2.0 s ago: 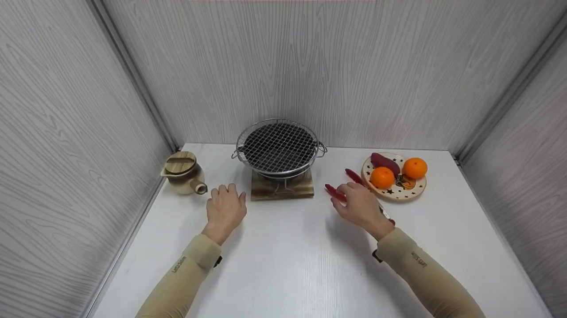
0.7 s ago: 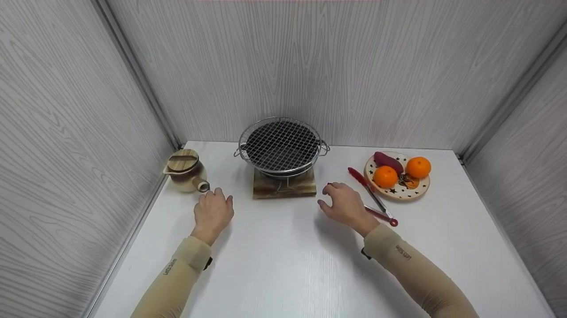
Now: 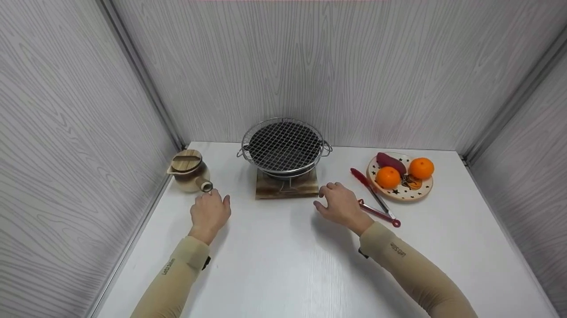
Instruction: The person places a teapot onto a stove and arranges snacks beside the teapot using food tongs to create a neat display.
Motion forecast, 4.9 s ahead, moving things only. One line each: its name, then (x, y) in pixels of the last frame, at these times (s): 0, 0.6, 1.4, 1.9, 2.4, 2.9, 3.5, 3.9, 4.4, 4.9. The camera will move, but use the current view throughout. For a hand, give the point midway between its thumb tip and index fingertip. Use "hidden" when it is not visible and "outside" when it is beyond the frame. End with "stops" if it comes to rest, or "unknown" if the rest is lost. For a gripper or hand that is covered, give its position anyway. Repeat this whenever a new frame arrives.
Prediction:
left hand: (218, 195) (209, 196) (200, 185) (198, 184) (206, 183) (203, 184) (197, 189) (190, 191) (184, 192) (182, 192)
right hand: (314, 195) (309, 193) (301, 190) (300, 188) (298, 186) stops

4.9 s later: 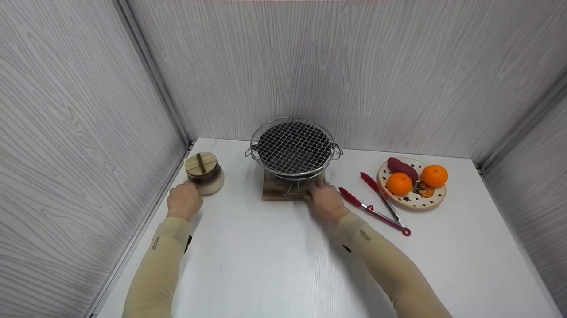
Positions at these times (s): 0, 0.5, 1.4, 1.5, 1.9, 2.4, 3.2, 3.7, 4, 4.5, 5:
ceramic teapot with wooden lid: (205, 173) (204, 173) (202, 168) (203, 166) (205, 156) (207, 147) (220, 134) (224, 129) (229, 126) (239, 122) (250, 120)
left hand: (188, 190) (190, 190) (188, 181) (189, 179) (191, 171) (191, 164) (200, 150) (203, 145) (207, 141) (218, 137) (230, 135)

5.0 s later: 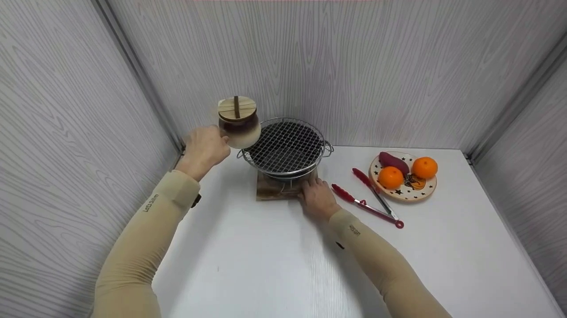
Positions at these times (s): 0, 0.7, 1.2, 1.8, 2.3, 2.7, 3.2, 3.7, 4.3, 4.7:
ceramic teapot with wooden lid: (239, 122) (251, 121) (258, 121) (267, 121) stops
left hand: (220, 137) (233, 135) (242, 135) (250, 135) (253, 134) (253, 136) (250, 134) (249, 132) (244, 135) (238, 139)
right hand: (299, 186) (299, 187) (298, 187) (299, 187) (298, 186) (298, 186) (298, 185) (299, 186) (306, 188) (317, 184)

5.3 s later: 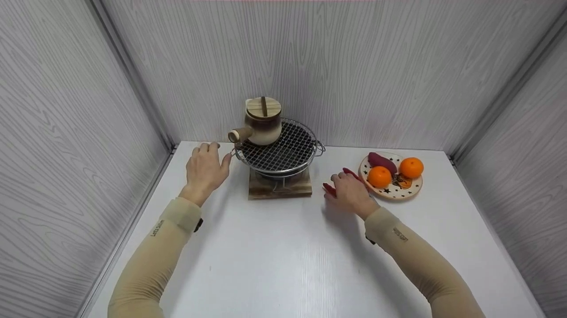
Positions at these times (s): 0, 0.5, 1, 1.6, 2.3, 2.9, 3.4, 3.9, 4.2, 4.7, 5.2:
left hand: (221, 147) (228, 161) (240, 174) (256, 185) (268, 187) stops
right hand: (326, 184) (337, 185) (346, 185) (352, 192) (351, 195) (354, 192) (353, 196) (347, 194) stops

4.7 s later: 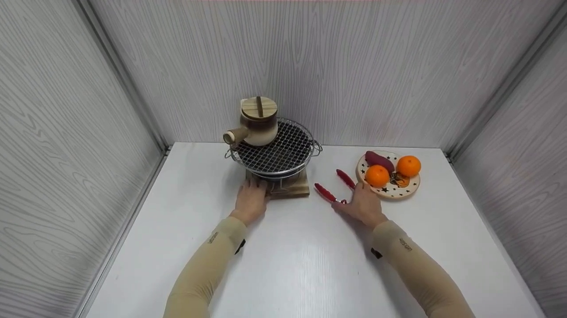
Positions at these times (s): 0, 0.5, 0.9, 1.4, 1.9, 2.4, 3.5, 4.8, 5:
red food tongs: (352, 199) (356, 201) (361, 200) (370, 196) (380, 192) (389, 190) (397, 194) stops
right hand: (341, 192) (344, 193) (348, 194) (356, 192) (367, 186) (377, 182) (386, 192) stops

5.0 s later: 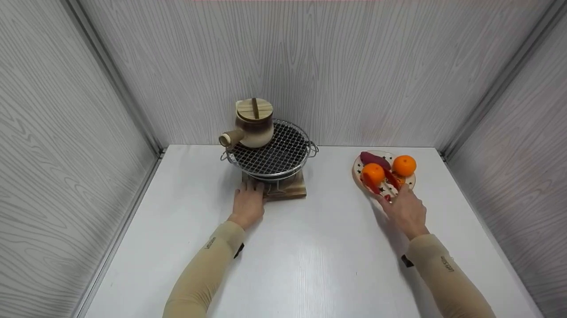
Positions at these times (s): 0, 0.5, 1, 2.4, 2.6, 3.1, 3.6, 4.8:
red food tongs: (393, 193) (395, 191) (393, 188) (380, 180) (377, 178) (371, 176) (363, 172) (337, 169)
orange: (373, 174) (374, 172) (371, 167) (352, 157) (348, 155) (341, 152) (331, 149) (301, 151)
right hand: (383, 192) (384, 190) (383, 185) (369, 174) (366, 173) (360, 169) (351, 167) (325, 167)

